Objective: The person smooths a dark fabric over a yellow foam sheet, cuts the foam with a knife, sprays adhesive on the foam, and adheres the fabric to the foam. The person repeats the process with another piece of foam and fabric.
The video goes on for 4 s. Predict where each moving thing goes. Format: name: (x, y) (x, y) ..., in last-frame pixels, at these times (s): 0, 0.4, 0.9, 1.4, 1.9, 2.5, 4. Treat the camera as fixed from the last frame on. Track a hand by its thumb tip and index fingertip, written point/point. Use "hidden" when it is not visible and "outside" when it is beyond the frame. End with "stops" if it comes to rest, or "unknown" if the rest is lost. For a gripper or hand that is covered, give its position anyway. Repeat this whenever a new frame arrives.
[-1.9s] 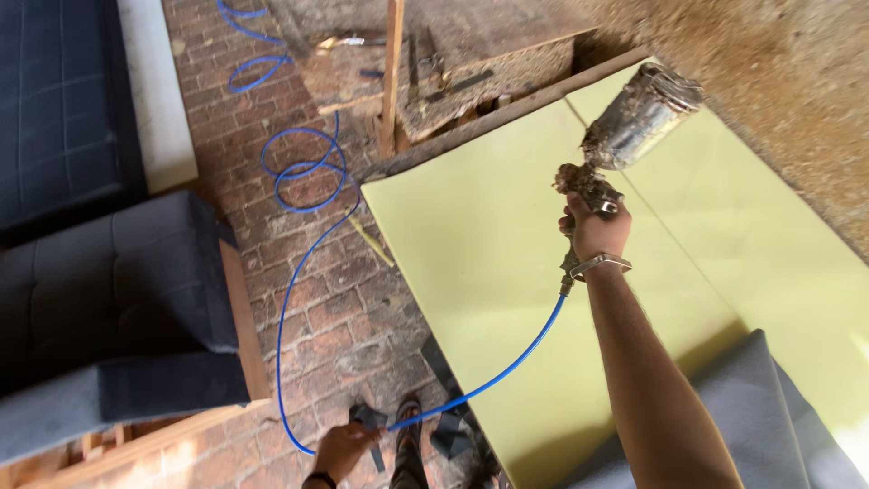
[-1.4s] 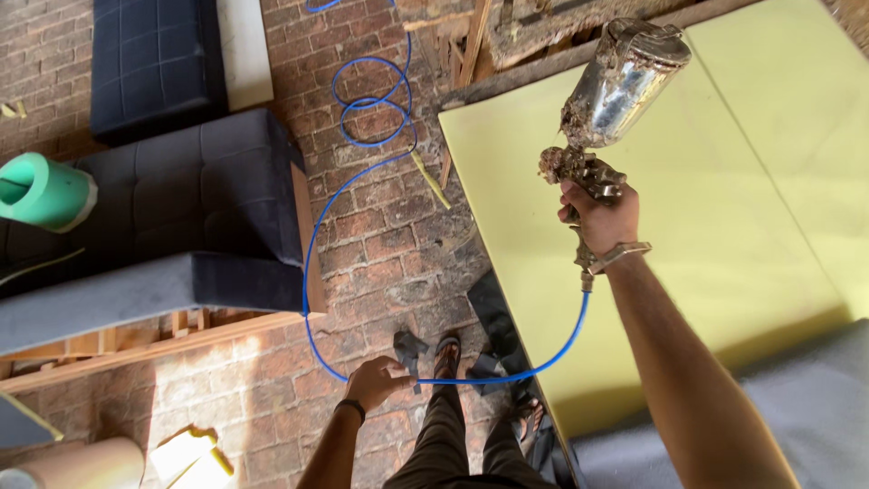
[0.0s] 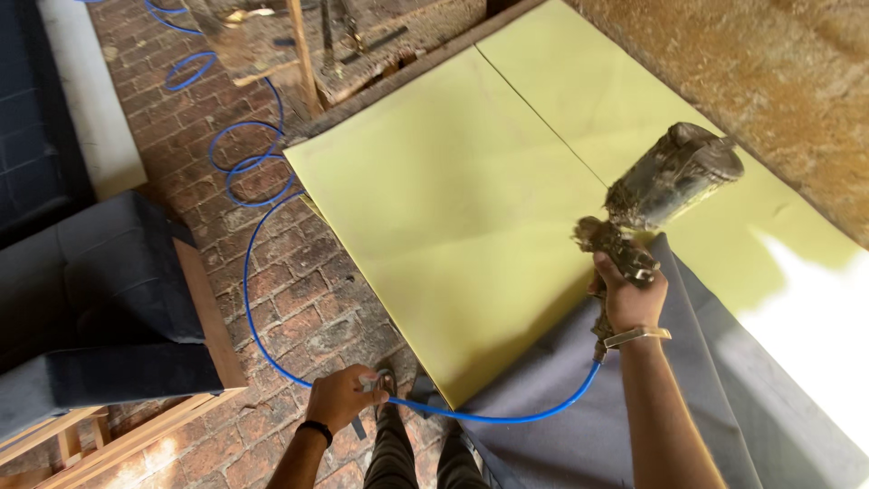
metal spray gun: (634, 221) (578, 186) (568, 312) (591, 253) (595, 288) (531, 147) (354, 14)
blue air hose: (251, 323) (244, 350) (281, 362) (240, 340) (282, 299) (184, 259) (103, 84)
left hand: (387, 399)/(372, 379) (382, 405)/(363, 393) (416, 453)/(400, 422) (381, 428)/(366, 407) (397, 411)/(389, 381) (320, 325)/(307, 314) (203, 151)/(201, 145)
right hand: (600, 253)/(607, 244) (550, 229)/(559, 208) (561, 353)/(567, 329) (565, 292)/(570, 284) (589, 323)/(592, 324) (513, 194)/(522, 188) (358, 61)/(370, 74)

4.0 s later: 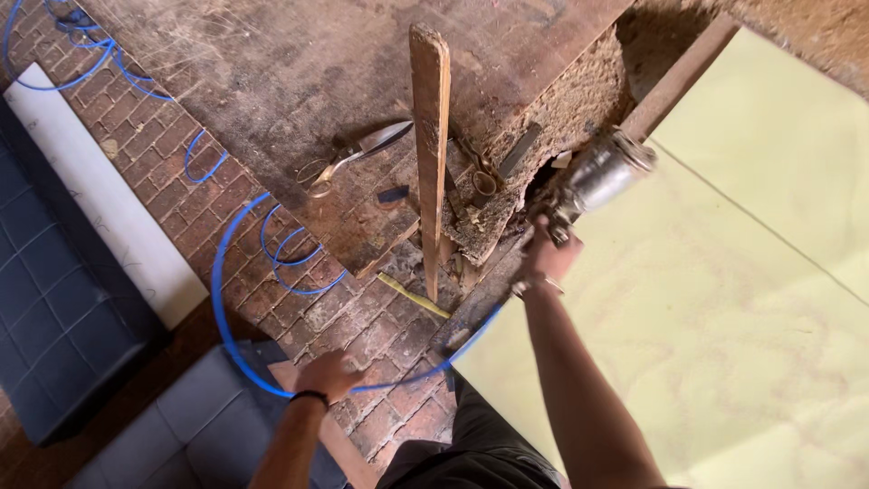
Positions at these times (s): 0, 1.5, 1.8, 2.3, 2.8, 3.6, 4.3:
metal spray gun: (573, 201) (588, 177) stops
blue air hose: (219, 310) (419, 369) stops
left hand: (370, 375)/(354, 352) (603, 464)/(599, 445) outside outside outside outside outside
right hand: (545, 224)/(555, 231) outside outside outside outside outside outside

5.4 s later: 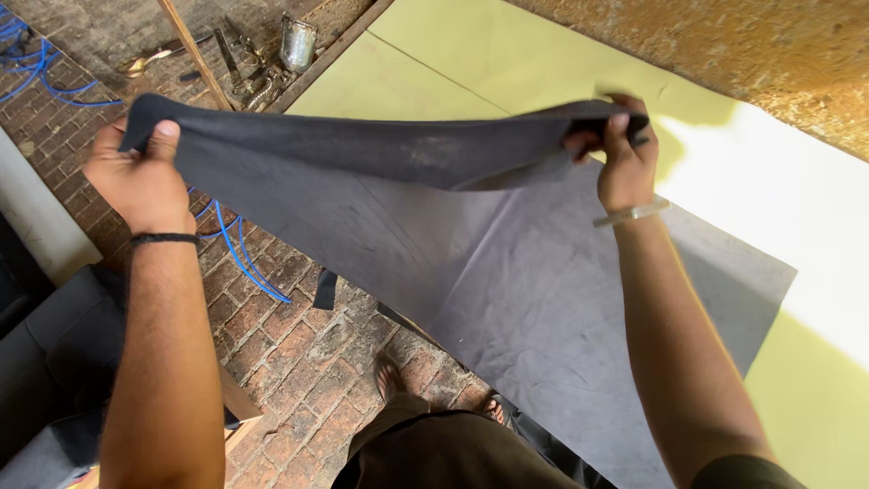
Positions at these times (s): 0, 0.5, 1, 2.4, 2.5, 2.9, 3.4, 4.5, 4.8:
dark grey fabric sheet: (496, 244) (396, 173) (400, 163) (457, 202) (454, 215) (460, 229) (477, 255) (466, 278) (451, 285)
left hand: (177, 121)/(152, 111) (160, 113)/(155, 114) (191, 129)/(187, 134) (346, 120)/(353, 112) (349, 114)/(355, 100) (355, 137)/(363, 114) (389, 103)/(399, 116) (357, 117)/(364, 125) (325, 116)/(334, 116)
right hand: (622, 107)/(605, 100) outside unknown

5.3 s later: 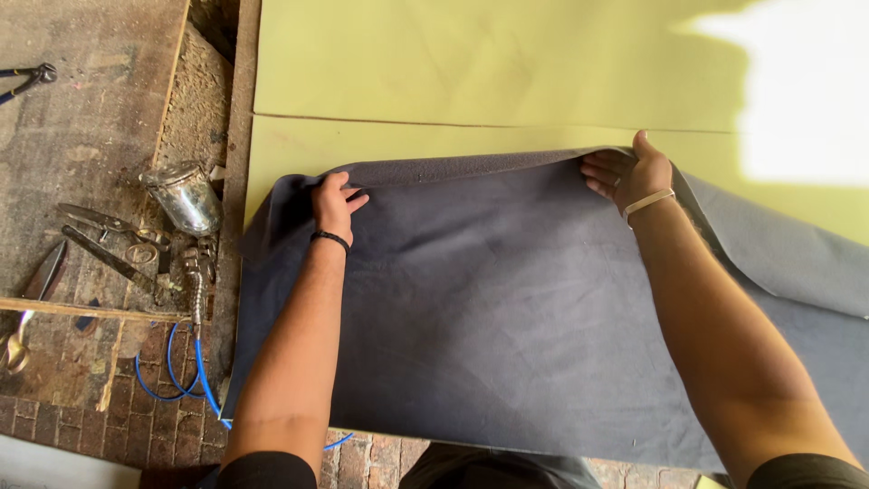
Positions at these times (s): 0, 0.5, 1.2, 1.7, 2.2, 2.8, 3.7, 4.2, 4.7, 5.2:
dark grey fabric sheet: (530, 306) (524, 296) (491, 281) (494, 262) stops
left hand: (340, 176)/(347, 173) (354, 153)/(362, 158) (401, 206)/(389, 164) (323, 144)/(298, 106) (318, 116)/(279, 81) (327, 108)/(289, 75) (460, 330)/(459, 327) (290, 350)/(250, 322) (301, 346)/(263, 315) (522, 232)/(524, 189)
right hand: (644, 132)/(602, 151) (594, 138)/(582, 138) (431, 154)/(452, 111) (427, 154)/(448, 111) (431, 163)/(447, 125) (566, 127)/(607, 99) (414, 375)/(403, 330) (386, 391)/(386, 338) (608, 350)/(662, 334) (518, 276)/(549, 240)

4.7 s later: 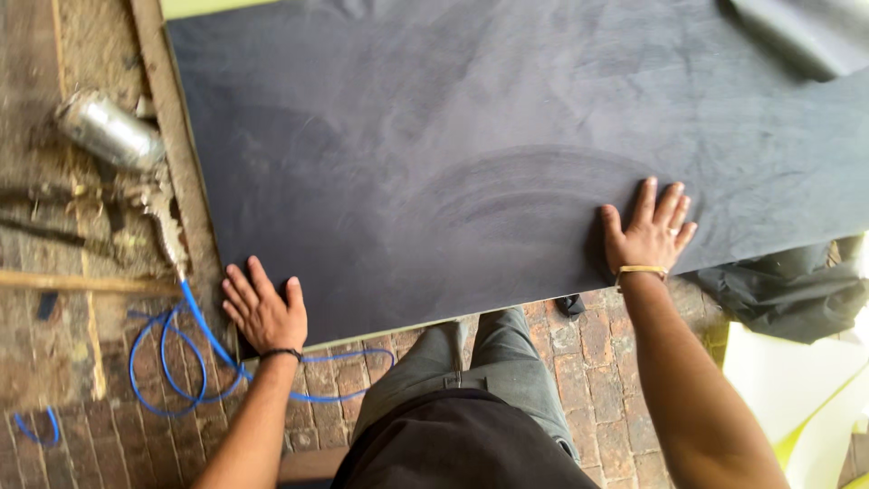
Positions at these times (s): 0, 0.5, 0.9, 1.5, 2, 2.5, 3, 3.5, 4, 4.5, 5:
metal spray gun: (140, 168) (140, 168) (140, 168) (140, 168) (140, 168) (140, 168) (140, 168) (140, 168) (140, 168) (170, 173) (186, 169)
dark grey fabric sheet: (530, 156) (530, 156) (530, 156) (530, 156) (530, 156) (534, 182) (474, 192) (408, 185) (407, 202) (403, 162) (403, 162)
left hand: (301, 278)/(254, 255) (497, 114)/(489, 68) (496, 46)/outside (489, 45)/(470, 2) (568, 246)/(561, 197) (551, 255)/(538, 208) (571, 223)/(545, 201) (362, 250)/(359, 224) (313, 262)/(308, 252) (201, 195)/(175, 196) (210, 193)/(200, 204)
right hand: (605, 206)/(654, 179) (501, 158)/(526, 115) (524, 8)/outside (561, 201)/(591, 167) (699, 249)/(738, 241) (834, 255)/(846, 254) (597, 265)/(589, 256) (480, 300)/(472, 292) (410, 281)/(395, 248) (377, 299)/(374, 242) (378, 297)/(375, 241)

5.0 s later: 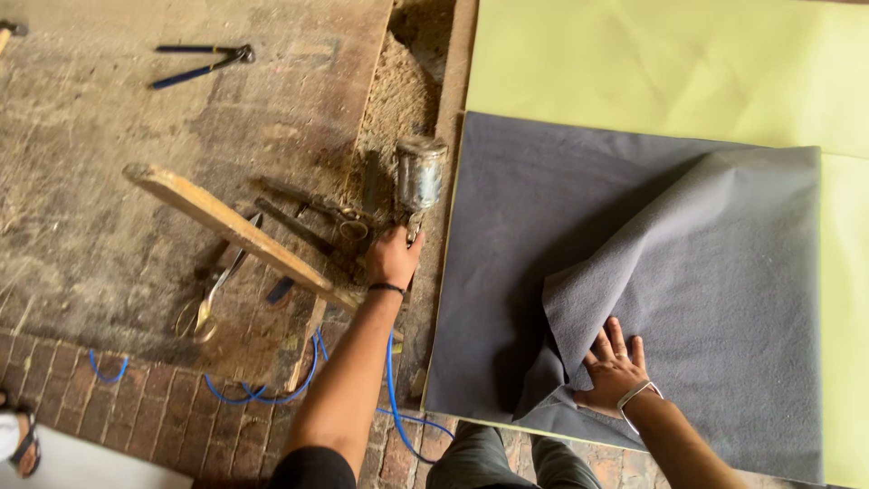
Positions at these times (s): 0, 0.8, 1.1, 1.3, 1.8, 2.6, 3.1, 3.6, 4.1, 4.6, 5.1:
metal spray gun: (414, 208) (602, 244) (862, 343) outside outside outside outside outside outside outside outside
blue air hose: (401, 428) (487, 440) (612, 470) outside outside outside outside outside outside outside outside
left hand: (418, 234)/(400, 239) (604, 286)/(579, 279) (844, 397)/(823, 366) outside (793, 428)/(789, 317) (804, 428)/(797, 319) (795, 420)/(787, 313) (792, 411)/(789, 306) (783, 410)/(794, 307) (793, 405)/(811, 305) (784, 412)/(808, 317)
right hand: (569, 399)/(570, 338) (590, 334)/(613, 295) (793, 372)/(822, 338) outside outside outside outside outside outside outside outside

